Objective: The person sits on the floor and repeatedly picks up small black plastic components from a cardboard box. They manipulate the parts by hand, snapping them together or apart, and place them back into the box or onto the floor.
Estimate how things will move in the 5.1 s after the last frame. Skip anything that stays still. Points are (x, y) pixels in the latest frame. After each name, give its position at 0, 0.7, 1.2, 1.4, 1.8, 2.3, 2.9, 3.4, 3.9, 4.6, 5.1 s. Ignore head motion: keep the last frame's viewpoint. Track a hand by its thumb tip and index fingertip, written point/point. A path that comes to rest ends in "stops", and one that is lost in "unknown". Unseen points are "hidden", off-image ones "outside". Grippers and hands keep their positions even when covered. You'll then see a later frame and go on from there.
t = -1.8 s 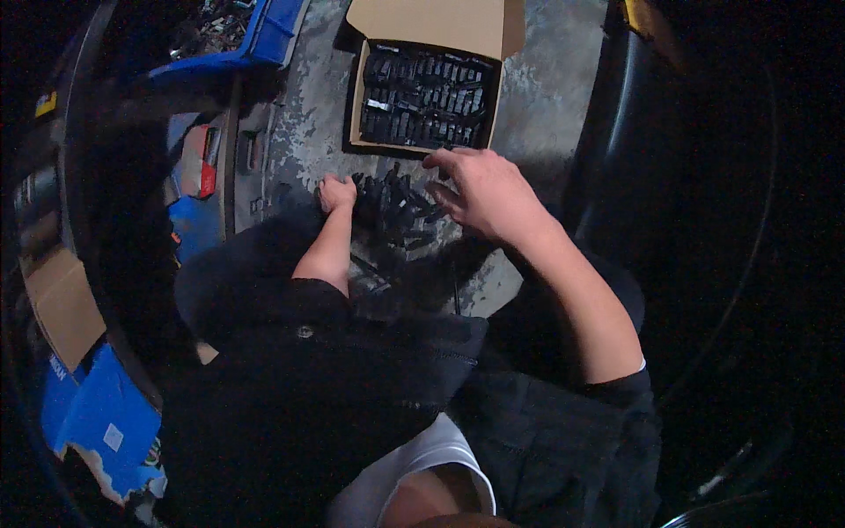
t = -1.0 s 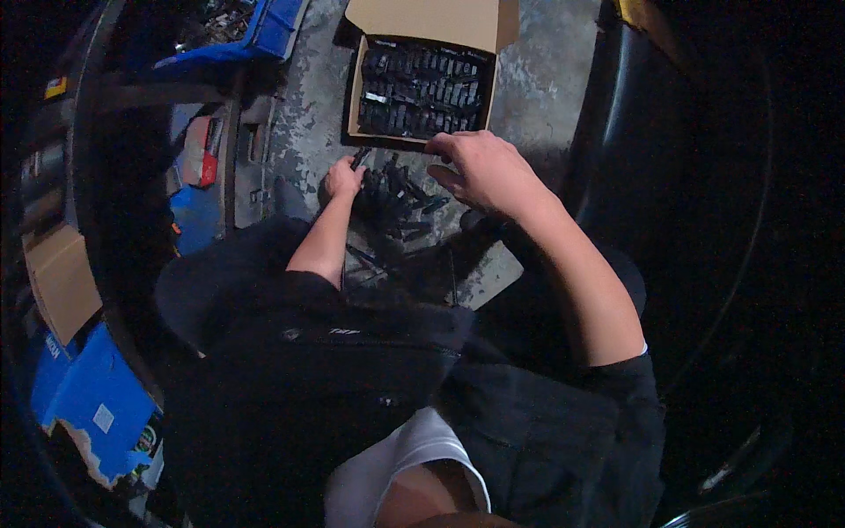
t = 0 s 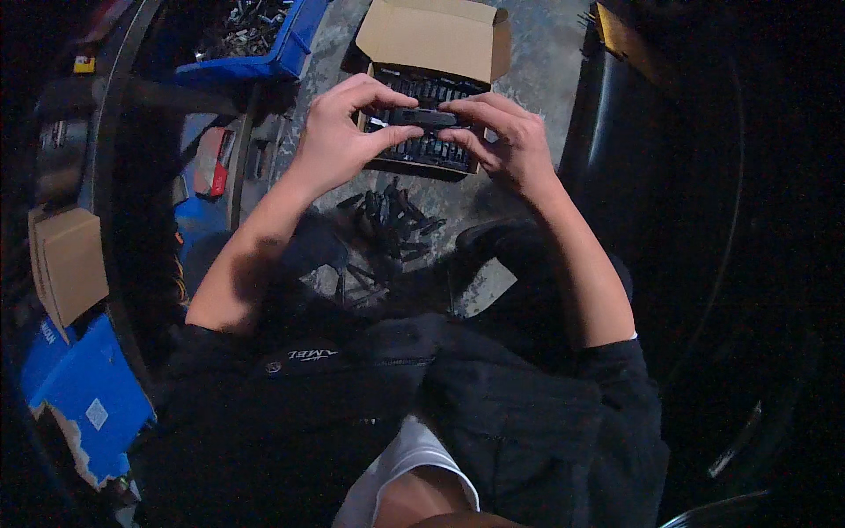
black plastic clip component: (425, 119) (414, 136) (416, 133) (409, 129) (395, 167) (408, 150) (421, 99) (416, 96) hidden hidden hidden
black plastic clip component with side holes: hidden hidden hidden hidden hidden hidden hidden hidden hidden (378, 193) (386, 156)
left hand: (408, 135)/(406, 106) (400, 144)/(402, 117) (400, 151)/(399, 104) (398, 148)/(399, 106) (387, 182)/(383, 155) (350, 197)/(351, 157) (339, 215)/(336, 183) (339, 216)/(338, 182) (286, 176)/(286, 150) (291, 176)/(287, 149) (319, 187)/(326, 144)
right hand: (445, 136)/(448, 109) (435, 135)/(426, 124) (439, 126)/(418, 127) (437, 125)/(414, 133) (417, 175)/(413, 169) (409, 158)/(417, 157) (416, 96)/(427, 101) (411, 93)/(421, 91) (398, 159)/(404, 153) (373, 198)/(374, 191) (398, 173)/(401, 172)

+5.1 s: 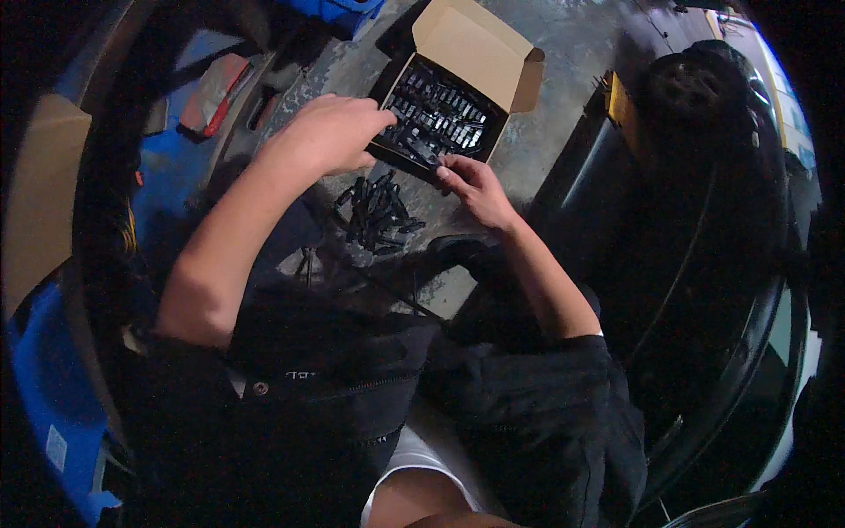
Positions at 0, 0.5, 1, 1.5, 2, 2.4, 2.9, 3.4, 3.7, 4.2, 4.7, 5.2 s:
black plastic clip component with side holes: (425, 152) (480, 138) (502, 148) (493, 156) stops
left hand: (364, 161)/(386, 120) (460, 139)/(472, 113) (489, 154)/(492, 133) (479, 163)/(484, 144) (475, 159)/(481, 144) (478, 164)/(484, 146) (470, 171)/(479, 148) (476, 159)/(482, 144) (477, 154)/(483, 144) (474, 163)/(486, 147) stops
right hand: (436, 172)/(432, 171) (501, 163)/(485, 156) (516, 162)/(505, 148) (504, 171)/(496, 160) (502, 171)/(495, 163) (498, 177)/(494, 166) (497, 182)/(495, 169) (502, 162)/(490, 159) (500, 161)/(487, 157) (503, 171)/(494, 161) (497, 173)/(491, 163) (500, 169)/(486, 164)

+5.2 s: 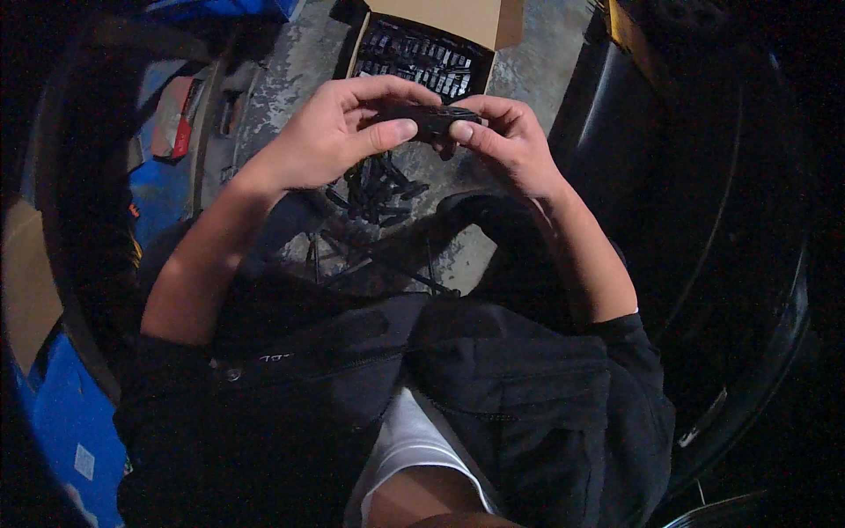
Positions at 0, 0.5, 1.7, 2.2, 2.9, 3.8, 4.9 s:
black plastic clip component with side holes: (433, 119) (430, 119) (429, 128) (414, 108) (441, 48) (520, 21) (516, 18)
left hand: (410, 128)/(432, 110) (406, 128)/(428, 105) (402, 144)/(422, 112) (404, 123)/(412, 97) (430, 65)/(425, 40) (522, 23)/(524, 2) (517, 22)/(521, 9)
right hand: (452, 130)/(439, 123) (452, 122)/(436, 125) (444, 143)/(438, 128) (434, 126)/(439, 100) (487, 58)/(466, 50) (540, 51)/(533, 44) (530, 52)/(529, 54)

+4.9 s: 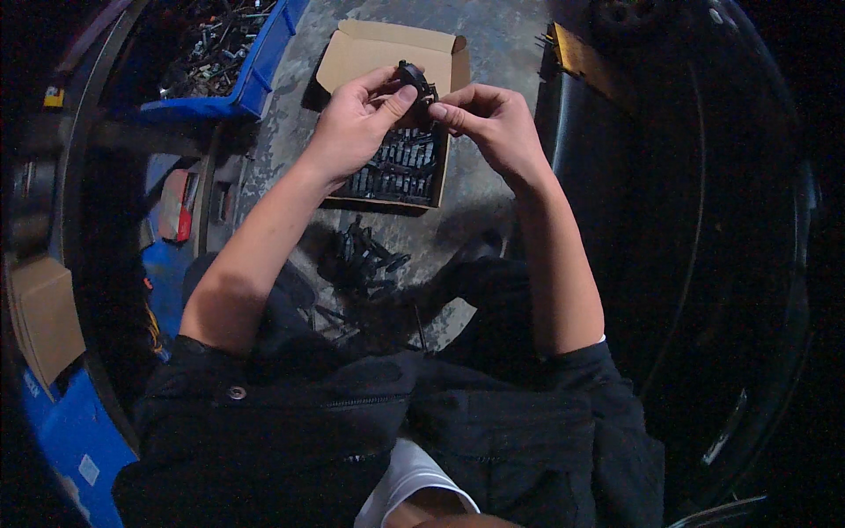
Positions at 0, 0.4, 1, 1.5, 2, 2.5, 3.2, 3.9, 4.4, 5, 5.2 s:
black plastic clip component with side holes: (417, 86) (415, 96) (429, 93) (417, 106) (422, 153) (433, 170) (419, 158) (380, 126) hidden hidden hidden
left hand: (414, 90)/(423, 75) (422, 107)/(428, 88) (423, 110)/(418, 80) (410, 118)/(406, 103) (338, 214)/(343, 182) (293, 244)/(298, 210) (306, 249)/(312, 215) (313, 242)/(321, 210) (304, 229)/(311, 196) (306, 229)/(314, 198) (311, 226)/(319, 196)
right hand: (434, 112)/(440, 114) (427, 127)/(441, 123) (437, 113)/(444, 86) (426, 126)/(431, 95) (418, 166)/(420, 148) (426, 179)/(430, 167) (415, 162)/(414, 155) (372, 128)/(383, 121) (405, 173)/(410, 172) (390, 256)/(396, 244) (386, 246)/(395, 234)

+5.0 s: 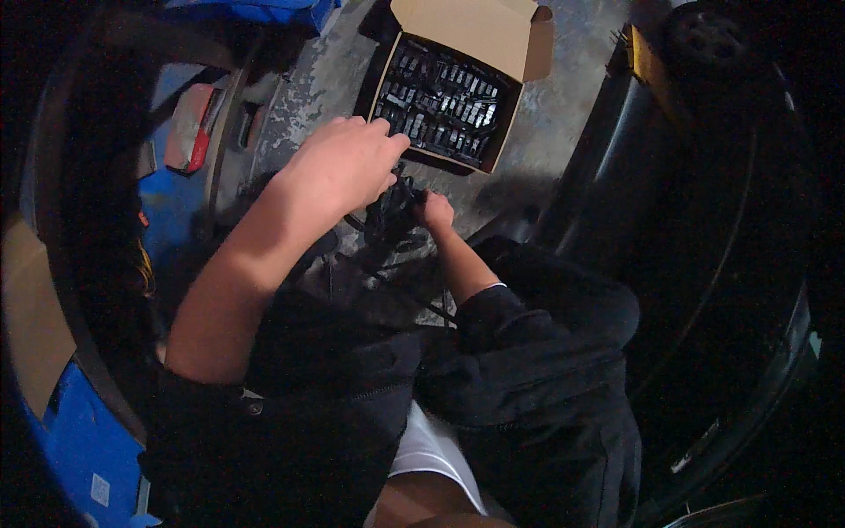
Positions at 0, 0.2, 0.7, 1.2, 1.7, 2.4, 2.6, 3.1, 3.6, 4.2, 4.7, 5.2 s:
black plastic clip component: (417, 198) (421, 188) (495, 105) (563, 88) (586, 108) (503, 126) (491, 135) (520, 103) (517, 105) (521, 105) (524, 111) (529, 115)
left hand: (382, 177)/(395, 142) (388, 175)/(401, 140) (470, 155)/(488, 76) (535, 103)/(543, 72) (563, 124)/(567, 89) (479, 124)/(506, 108) (468, 135)/(486, 112) (513, 115)/(514, 84) (517, 108)/(515, 86) (517, 100)/(517, 86) (527, 105)/(523, 91) (533, 113)/(526, 97)
right hand: (419, 207)/(426, 195) (420, 197)/(430, 186) (496, 122)/(489, 108) (559, 109)/(553, 77) (592, 128)/(592, 100) (514, 154)/(520, 123) (504, 158)/(509, 126) (538, 126)/(530, 103) (538, 125)/(539, 102) (542, 122)/(545, 110) (548, 121)/(547, 111) (542, 148)/(542, 104)

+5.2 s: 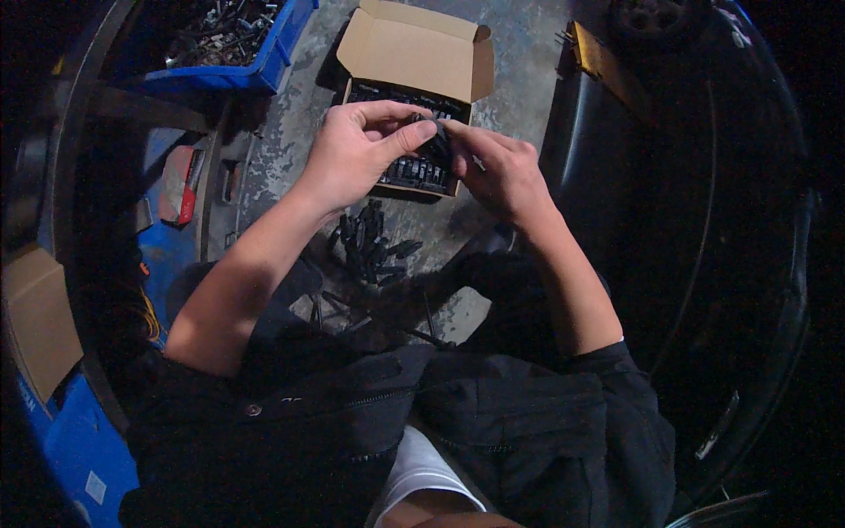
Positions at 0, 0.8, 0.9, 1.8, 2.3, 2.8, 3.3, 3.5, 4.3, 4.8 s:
black plastic clip component: (433, 135) (439, 121) (443, 130) (448, 133) (451, 145) (447, 149) (446, 148) (445, 149) (449, 125) (453, 105)
left hand: (429, 131)/(428, 119) (424, 121)/(430, 99) (428, 117)/(433, 100) (415, 140)/(425, 126) (410, 145)/(428, 131) (408, 144)/(426, 131) (407, 143)/(427, 129) (408, 145)/(427, 129) (420, 133)/(434, 117) (433, 131)/(426, 110)
right hand: (456, 161)/(444, 121) (457, 140)/(445, 123) (455, 148)/(438, 128) (450, 156)/(439, 131) (449, 155)/(435, 140) (446, 155)/(433, 144) (446, 154)/(432, 147) (446, 153)/(431, 150) (476, 127)/(440, 136) (462, 134)/(464, 104)

